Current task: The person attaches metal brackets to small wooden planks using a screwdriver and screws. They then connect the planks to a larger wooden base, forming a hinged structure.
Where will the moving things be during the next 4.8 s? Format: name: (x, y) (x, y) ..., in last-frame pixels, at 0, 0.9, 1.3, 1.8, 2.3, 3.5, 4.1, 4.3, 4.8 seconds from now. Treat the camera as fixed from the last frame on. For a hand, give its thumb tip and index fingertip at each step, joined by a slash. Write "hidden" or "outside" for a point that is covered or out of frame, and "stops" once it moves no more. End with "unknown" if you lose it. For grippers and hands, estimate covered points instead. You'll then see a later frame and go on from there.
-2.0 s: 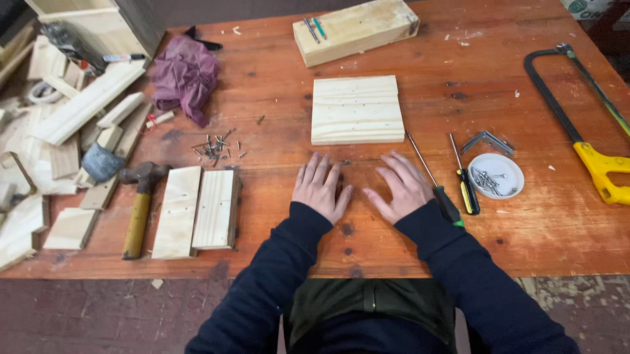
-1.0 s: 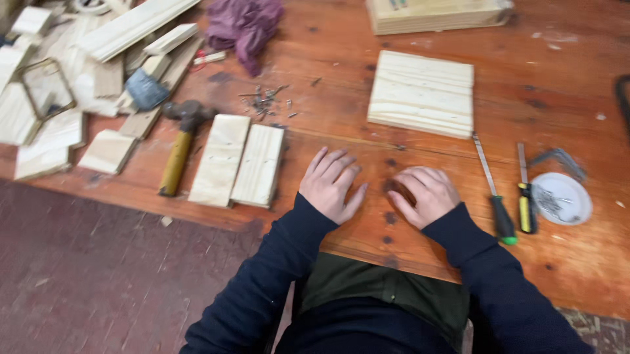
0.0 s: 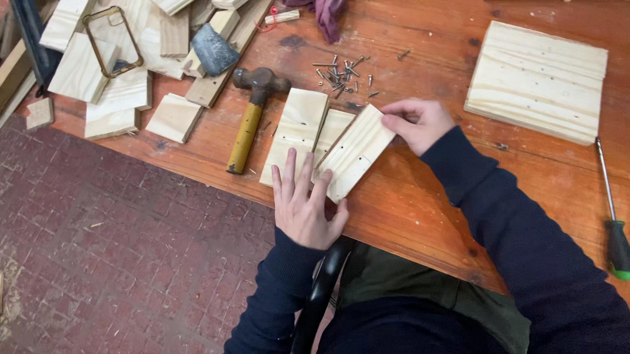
small narrow pine plank: (354, 153) (522, 218) (542, 221) (554, 218) (549, 212) stops
metal L-shaped bracket: hidden hidden hidden outside outside (581, 203) (570, 207) (566, 208) (573, 208)
left hand: (345, 200)/(331, 172) (533, 279)/(531, 208) (541, 267)/(550, 213) (594, 229)/(589, 195) (606, 233)/(612, 196) (561, 224)/(568, 174) stops
right hand: (388, 118)/(385, 111) (536, 192)/(541, 171) (620, 176)/(629, 167) outside outside (583, 210)/(593, 196) (577, 217)/(583, 207) (571, 219)/(581, 208) (578, 218)/(587, 201)

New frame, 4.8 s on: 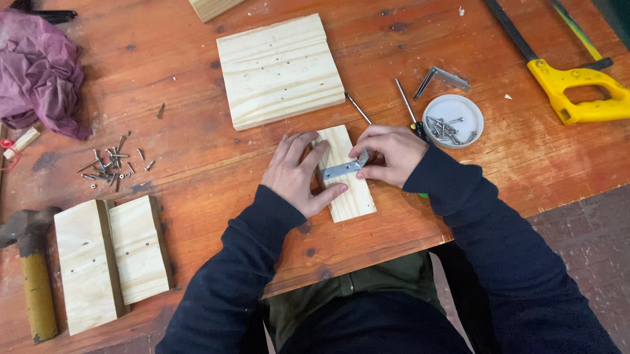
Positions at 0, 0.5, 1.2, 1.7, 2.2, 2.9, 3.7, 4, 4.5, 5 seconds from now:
small silver screw: hidden hidden hidden (435, 101) (375, 154) hidden hidden hidden hidden hidden
left hand: (344, 187)/(326, 145) (346, 192)/(330, 147) (350, 189)/(336, 147) (348, 189)/(333, 147) (347, 186)/(329, 144) (347, 187)/(328, 146) (336, 176)/(327, 148) (337, 176)/(325, 163) (336, 177)/(323, 168) (337, 177)/(325, 170)
right hand: (355, 174)/(353, 155) (439, 103)/(445, 85) (438, 123)/(436, 121) (439, 104)/(440, 99) (367, 155)/(359, 134) (360, 165)/(321, 154) (359, 164)/(329, 161) (357, 163)/(332, 160) (358, 164)/(331, 160) (353, 166)/(335, 159)

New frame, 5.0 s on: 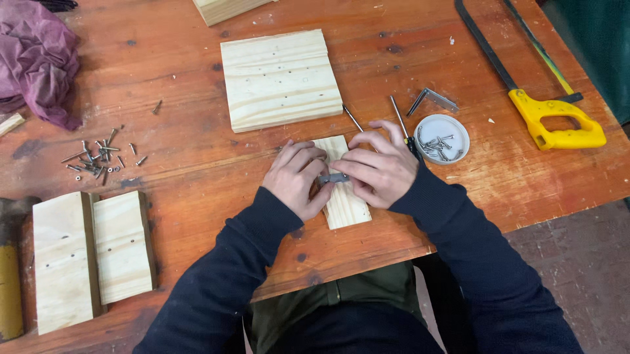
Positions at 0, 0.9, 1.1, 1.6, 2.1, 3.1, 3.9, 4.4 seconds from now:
metal L-shaped bracket: (337, 178) (336, 176) (344, 176) (348, 175) stops
green and black screwdriver: (356, 123) (356, 123) (356, 123) (388, 167) (453, 100) (390, 119) (383, 114) (378, 114)
left hand: (333, 184)/(322, 176) (335, 182)/(322, 175) (336, 184)/(325, 175) (345, 181)/(340, 174) (343, 183)/(345, 172) (342, 186)/(344, 177) stops
right hand: (352, 173)/(334, 165) (346, 171)/(332, 155) (375, 160)/(379, 122) (393, 202)/(396, 174) (500, 97)/(554, 64) (408, 104)/(433, 39) (374, 116)/(412, 53) (371, 116)/(404, 52)

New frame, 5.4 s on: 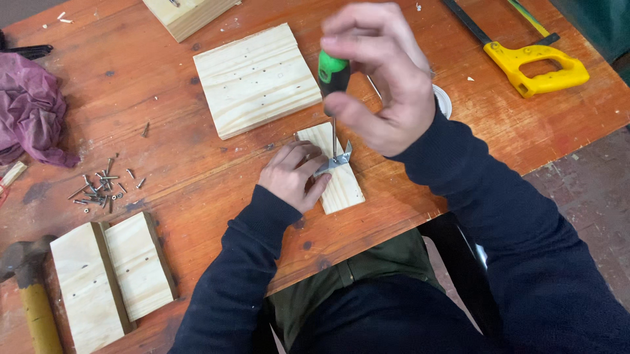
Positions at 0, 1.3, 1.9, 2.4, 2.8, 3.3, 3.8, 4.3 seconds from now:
right hand: (328, 95)/(326, 47) (308, 100)/(327, 63) (328, 92)/(316, 47) (337, 86)/(343, 51) (323, 86)/(339, 42) (334, 85)/(338, 30) (316, 68)/(340, 45) (316, 90)/(329, 52)

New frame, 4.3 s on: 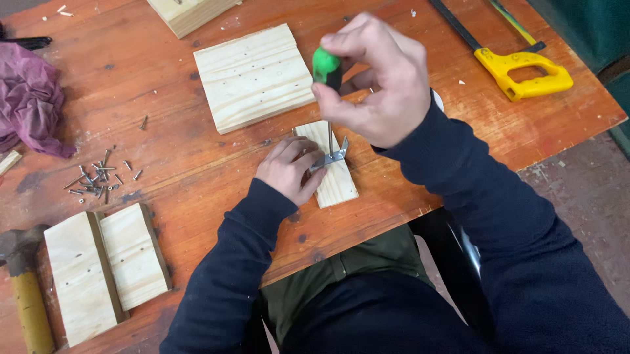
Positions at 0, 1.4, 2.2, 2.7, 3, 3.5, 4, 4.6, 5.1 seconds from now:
metal L-shaped bracket: (333, 157) (331, 157) (346, 151) stops
green and black screwdriver: (329, 98) (408, 73) (366, 137) stops
small silver screw: (332, 157) (344, 153) stops
small silver screw: hidden hidden hidden hidden hidden (405, 138) (377, 164) (342, 162) (325, 162)
left hand: (325, 167)/(321, 155) (328, 176)/(321, 155) (340, 182)/(334, 151) (343, 185)/(336, 152) (345, 183)/(337, 152) (347, 181)/(337, 152) (342, 181)/(333, 151) (336, 184)/(324, 150) (337, 184)/(323, 152)
right hand: (314, 83)/(328, 46) (415, 47)/(450, 23) (376, 169)/(393, 170) (415, 113)/(415, 112) (411, 121)/(407, 118) (400, 139)/(400, 135) (373, 162)/(373, 161) (346, 158)/(338, 157) (332, 161)/(329, 160)

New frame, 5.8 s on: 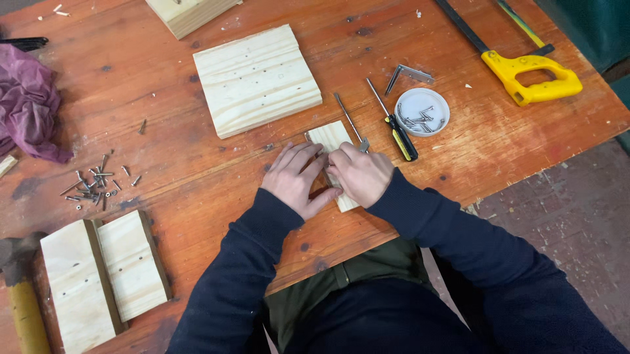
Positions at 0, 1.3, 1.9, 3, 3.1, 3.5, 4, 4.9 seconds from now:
green and black screwdriver: (356, 132) (371, 156) (376, 149) (388, 128) (387, 127) (369, 114) (356, 99) (364, 117)
left hand: (340, 191)/(327, 158) (342, 187)/(325, 152) (334, 175)/(328, 160) stops
right hand: (331, 169)/(335, 165) (364, 178)/(375, 176) (392, 180)/(398, 165) (404, 101)/(418, 72) (401, 99)/(415, 70) (381, 84)/(369, 43) (366, 71)/(356, 10) (346, 94)/(383, 41)

